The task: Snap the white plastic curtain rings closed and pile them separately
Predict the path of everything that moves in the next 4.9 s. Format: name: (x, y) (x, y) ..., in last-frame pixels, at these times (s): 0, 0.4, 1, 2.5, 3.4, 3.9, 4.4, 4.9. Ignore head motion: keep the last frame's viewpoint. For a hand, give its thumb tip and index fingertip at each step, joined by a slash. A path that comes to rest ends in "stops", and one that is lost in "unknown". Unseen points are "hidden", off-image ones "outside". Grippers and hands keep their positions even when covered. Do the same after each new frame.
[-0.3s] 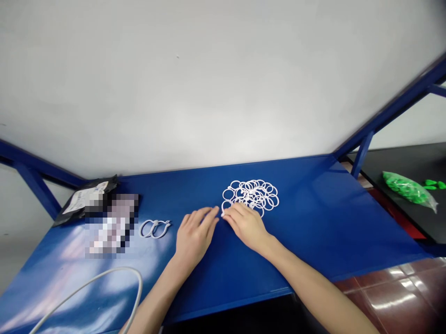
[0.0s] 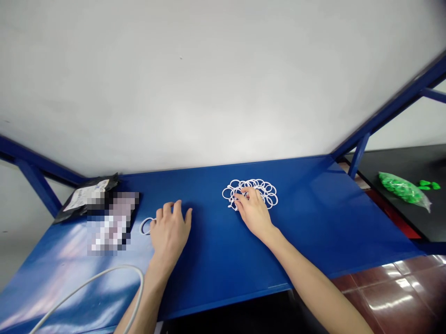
white plastic curtain ring: (236, 202) (223, 203) stops
white plastic curtain ring: (175, 226) (194, 224) (219, 222) (235, 198) hidden hidden hidden hidden
white plastic curtain ring: (147, 226) (147, 226) (147, 226) hidden (217, 221) stops
left hand: (188, 209)/(180, 203) (214, 220)/(218, 213) (216, 223)/(219, 224) (179, 208)/(167, 200) (214, 222)/(215, 226) (214, 223)/(217, 224) (212, 226)/(217, 226) (214, 227)/(221, 228)
right hand: (238, 200)/(233, 196) (233, 204)/(229, 201) (224, 219)/(216, 218) (231, 197)/(227, 196) (222, 219)/(215, 216) (221, 221)/(218, 225) (221, 224)/(217, 227) (222, 224)/(218, 229)

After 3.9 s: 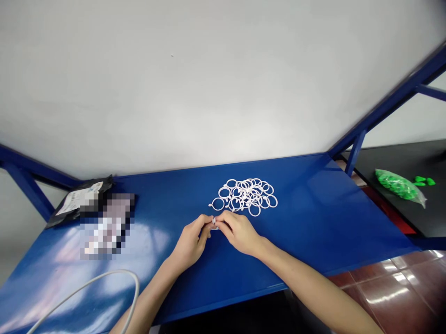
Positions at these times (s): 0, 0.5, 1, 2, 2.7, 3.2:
white plastic curtain ring: (214, 223) (215, 224) (215, 225) (223, 219) stops
left hand: (210, 224)/(214, 224) (209, 227)/(214, 226) (211, 227)/(218, 228) (203, 216)/(204, 208) stops

